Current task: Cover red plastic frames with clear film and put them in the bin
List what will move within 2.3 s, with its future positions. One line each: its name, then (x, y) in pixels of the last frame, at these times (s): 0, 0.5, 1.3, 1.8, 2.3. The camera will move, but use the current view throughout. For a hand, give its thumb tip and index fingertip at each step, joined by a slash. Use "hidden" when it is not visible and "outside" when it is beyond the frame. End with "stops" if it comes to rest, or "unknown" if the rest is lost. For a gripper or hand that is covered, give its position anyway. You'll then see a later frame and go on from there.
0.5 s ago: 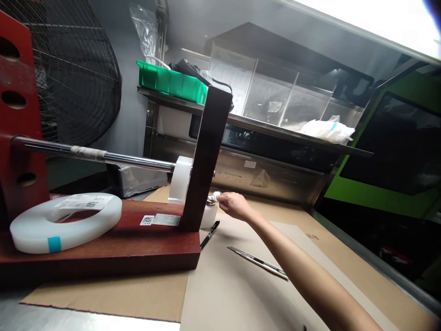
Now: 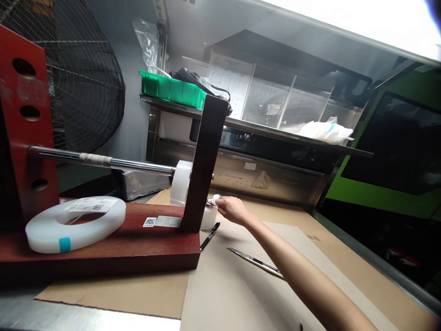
white wiping cloth: (216, 199) (359, 147) hidden hidden hidden
right hand: (219, 206)/(215, 209) (361, 171)/(334, 148) unknown

